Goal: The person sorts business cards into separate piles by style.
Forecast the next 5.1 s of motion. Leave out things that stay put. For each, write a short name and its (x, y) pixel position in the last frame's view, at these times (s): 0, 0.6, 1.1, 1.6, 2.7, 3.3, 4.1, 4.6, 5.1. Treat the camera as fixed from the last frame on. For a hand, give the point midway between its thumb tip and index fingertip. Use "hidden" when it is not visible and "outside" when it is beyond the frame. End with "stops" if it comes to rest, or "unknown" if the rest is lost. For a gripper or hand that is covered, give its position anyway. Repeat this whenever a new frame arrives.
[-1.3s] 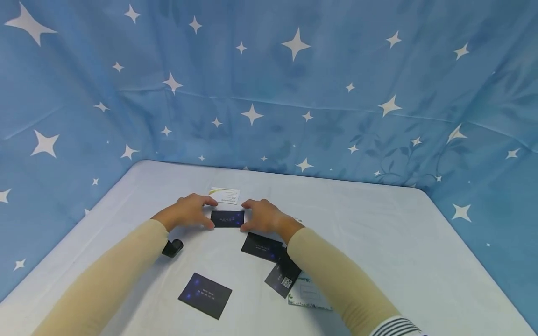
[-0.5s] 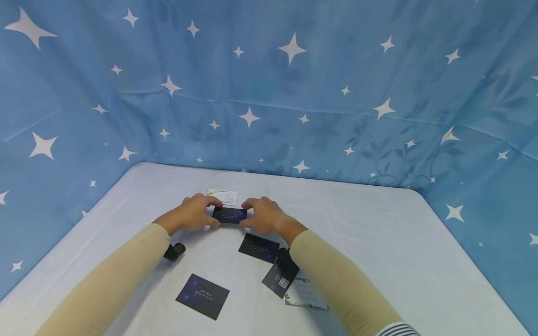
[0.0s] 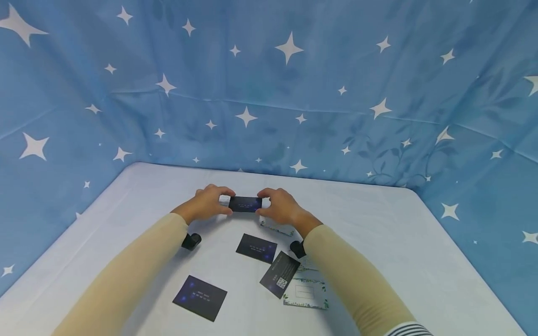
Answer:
left hand: (237, 204) (244, 197) (245, 200) (244, 200) (245, 206) (250, 244) (252, 250) (252, 249) (251, 240)
right hand: (260, 204) (266, 199) (266, 201) (265, 201) (269, 202) (270, 243) (269, 250) (270, 250) (270, 240)

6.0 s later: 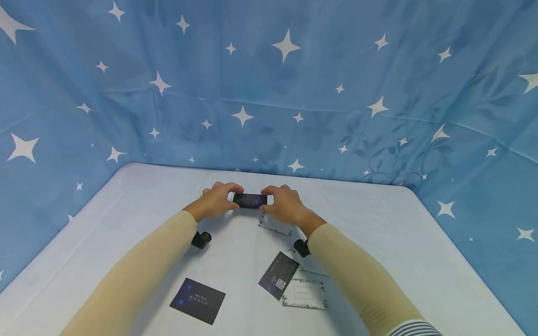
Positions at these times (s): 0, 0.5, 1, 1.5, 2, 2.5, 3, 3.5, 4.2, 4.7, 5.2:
black business card with QR code: (278, 275) (278, 275) (278, 275) (278, 275) (278, 275) (278, 275) (272, 272) (269, 269) (265, 247) (258, 228) (251, 201)
left hand: (245, 200) (244, 197) (242, 198) (242, 199) (247, 202) (259, 222) (258, 234) (257, 243) (258, 249) (252, 227) (246, 202)
right hand: (263, 201) (262, 199) (261, 200) (261, 201) (262, 205) (273, 251) (277, 269) (277, 267) (275, 249) (273, 229) (264, 203)

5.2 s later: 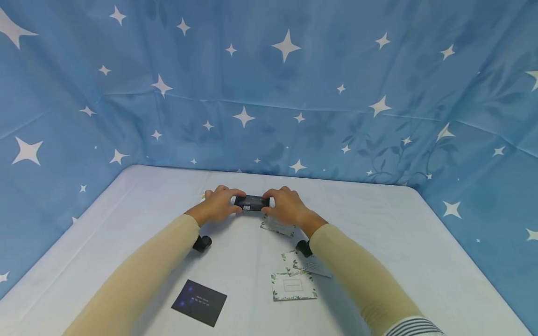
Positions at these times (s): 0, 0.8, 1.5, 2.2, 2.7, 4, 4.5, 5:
black business card with blue spots: (199, 302) (199, 302) (199, 302) (199, 302) (199, 302) (220, 279) (240, 231) (249, 202)
left hand: (248, 204) (244, 201) (244, 200) (225, 234) (208, 287) (218, 279) (238, 231) (248, 203)
right hand: (266, 204) (262, 204) (262, 202) (246, 234) (234, 277) (238, 280) (257, 232) (263, 204)

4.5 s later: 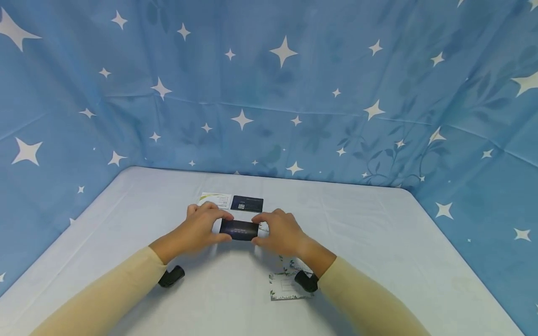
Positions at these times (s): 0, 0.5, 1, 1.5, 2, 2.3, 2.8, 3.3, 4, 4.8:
black business card with blue spots: (239, 230) (247, 202) (247, 200) (247, 200) (251, 197) stops
white business card with leafy border: (264, 228) (264, 228) (264, 228) (264, 228) (264, 228) (264, 228) (281, 221) (285, 209) (281, 204) (283, 204)
left hand: (236, 231) (246, 204) (248, 200) (246, 202) (257, 209) (271, 221) (276, 222) (279, 212) (276, 205) (294, 221)
right hand: (255, 232) (261, 205) (261, 202) (260, 204) (277, 212) (286, 227) (290, 228) (296, 213) (293, 206) (304, 220)

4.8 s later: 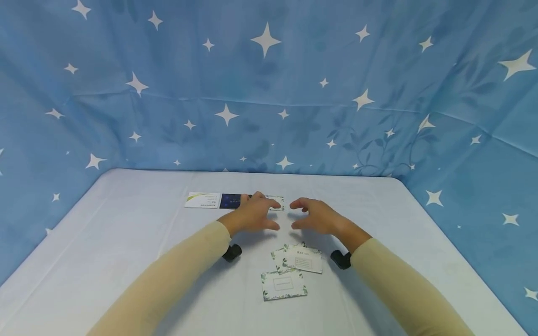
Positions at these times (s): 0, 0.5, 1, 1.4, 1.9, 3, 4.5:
white business card with leaves and text: (303, 259) (303, 259) (303, 260) (300, 259) (291, 231) (268, 203) (269, 204)
left hand: (285, 219) (297, 260) (296, 260) (295, 258) (284, 229) (263, 202) (275, 250)
right hand: (294, 217) (314, 262) (315, 263) (314, 261) (307, 232) (281, 202) (303, 251)

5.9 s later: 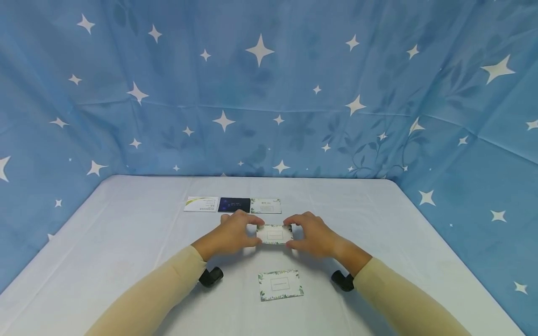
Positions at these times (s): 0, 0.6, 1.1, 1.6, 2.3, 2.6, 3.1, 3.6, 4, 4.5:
white business card with leafy border: (274, 234) (268, 208) (265, 207) stops
white business card with leafy border: (280, 285) (280, 285) (280, 285) (280, 285) (280, 285) (280, 285) (279, 283) (276, 280) (276, 277) (270, 236)
left hand: (267, 235) (262, 208) (261, 205) (260, 205) (263, 237) (268, 276) (267, 284) (268, 285) (266, 280) (262, 238)
right hand: (288, 234) (280, 207) (278, 205) (278, 205) (284, 234) (290, 270) (295, 281) (294, 278) (293, 279) (288, 237)

